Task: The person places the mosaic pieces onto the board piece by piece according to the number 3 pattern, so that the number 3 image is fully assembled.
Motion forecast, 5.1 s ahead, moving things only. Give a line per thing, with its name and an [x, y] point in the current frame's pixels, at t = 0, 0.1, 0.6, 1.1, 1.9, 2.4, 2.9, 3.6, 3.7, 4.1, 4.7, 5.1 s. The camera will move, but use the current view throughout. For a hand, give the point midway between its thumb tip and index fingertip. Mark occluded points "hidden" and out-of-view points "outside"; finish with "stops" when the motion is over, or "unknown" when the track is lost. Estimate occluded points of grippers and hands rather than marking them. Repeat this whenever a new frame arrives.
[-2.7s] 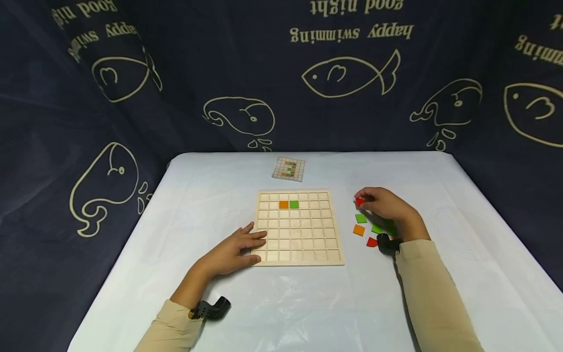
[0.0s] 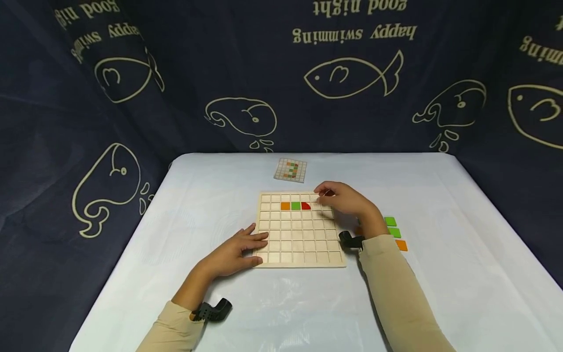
green square tile: [391, 221] [391, 221] [391, 221] [391, 221] [391, 218] [391, 217] [391, 217] [390, 216] [390, 216] [390, 216] [388, 214] [377, 208]
right hand: [317, 197] [326, 196] [366, 197] [391, 213] [392, 220] [392, 219] [393, 218] [393, 218] [393, 218] [392, 218] [390, 215] [379, 209]

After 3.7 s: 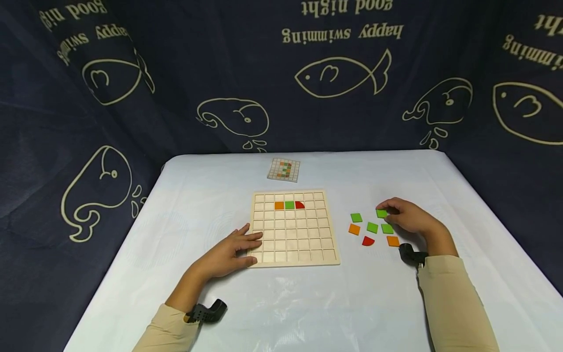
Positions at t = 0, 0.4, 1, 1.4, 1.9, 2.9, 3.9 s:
green square tile: [382, 213] [382, 213] [379, 210] [369, 205] [348, 202] [307, 202] [301, 212]
right hand: [384, 214] [384, 214] [381, 212] [371, 206] [350, 202] [308, 201] [300, 212]

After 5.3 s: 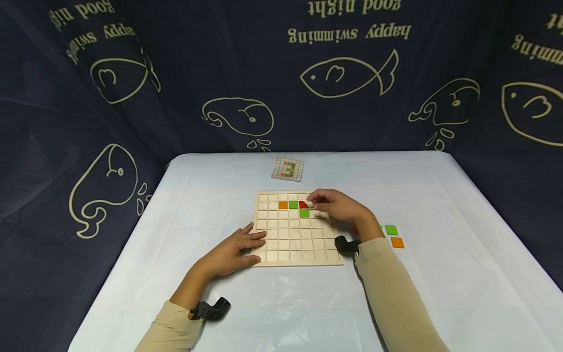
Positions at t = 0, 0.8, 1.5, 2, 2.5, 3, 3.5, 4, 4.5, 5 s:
green square tile: [361, 218] [361, 218] [361, 218] [362, 219] [361, 217] [361, 217] [361, 216] [359, 215] [346, 211] [321, 211]
right hand: [312, 205] [350, 207] [362, 217] [362, 220] [362, 219] [362, 218] [363, 217] [360, 216] [347, 212] [323, 211]

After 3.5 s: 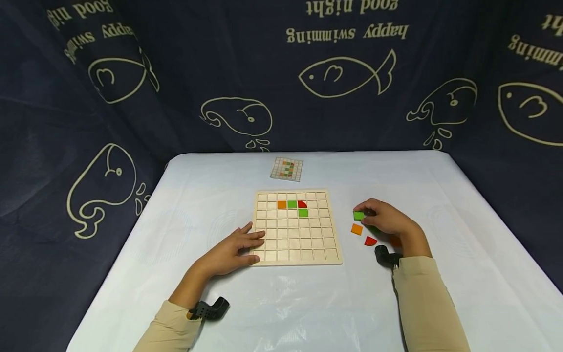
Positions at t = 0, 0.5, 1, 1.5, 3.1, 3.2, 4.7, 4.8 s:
green square tile: [359, 215] [357, 214] [344, 210] [320, 210] [293, 222] stops
right hand: [361, 216] [359, 216] [346, 212] [321, 211] [292, 223] [292, 223] [304, 214] [308, 214]

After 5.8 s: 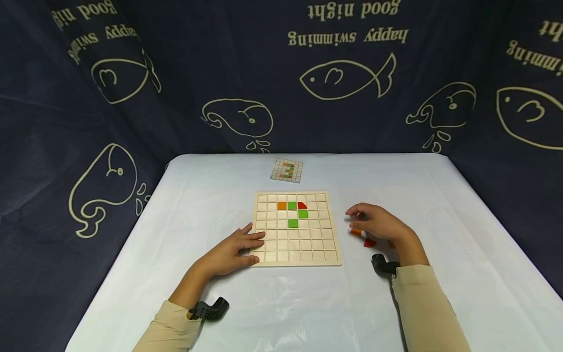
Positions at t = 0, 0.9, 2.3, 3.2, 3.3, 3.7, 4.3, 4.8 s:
orange square tile: [356, 232] [356, 231] [357, 229] [357, 228] [357, 228] [358, 227] [359, 223] [349, 217]
right hand: [350, 222] [358, 231] [359, 231] [360, 229] [360, 229] [360, 229] [361, 224] [351, 218]

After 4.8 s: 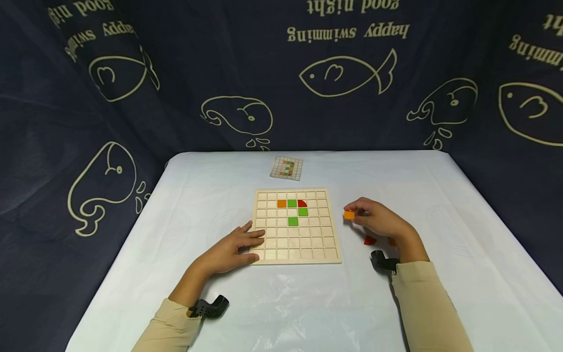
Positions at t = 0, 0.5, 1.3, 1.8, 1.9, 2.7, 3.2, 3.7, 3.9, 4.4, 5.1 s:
orange square tile: [349, 215] [334, 212] [309, 213] [304, 217] stops
right hand: [351, 216] [336, 213] [310, 214] [304, 218] [304, 219] [303, 221] [302, 222] [303, 221] [303, 219] [323, 210] [377, 212]

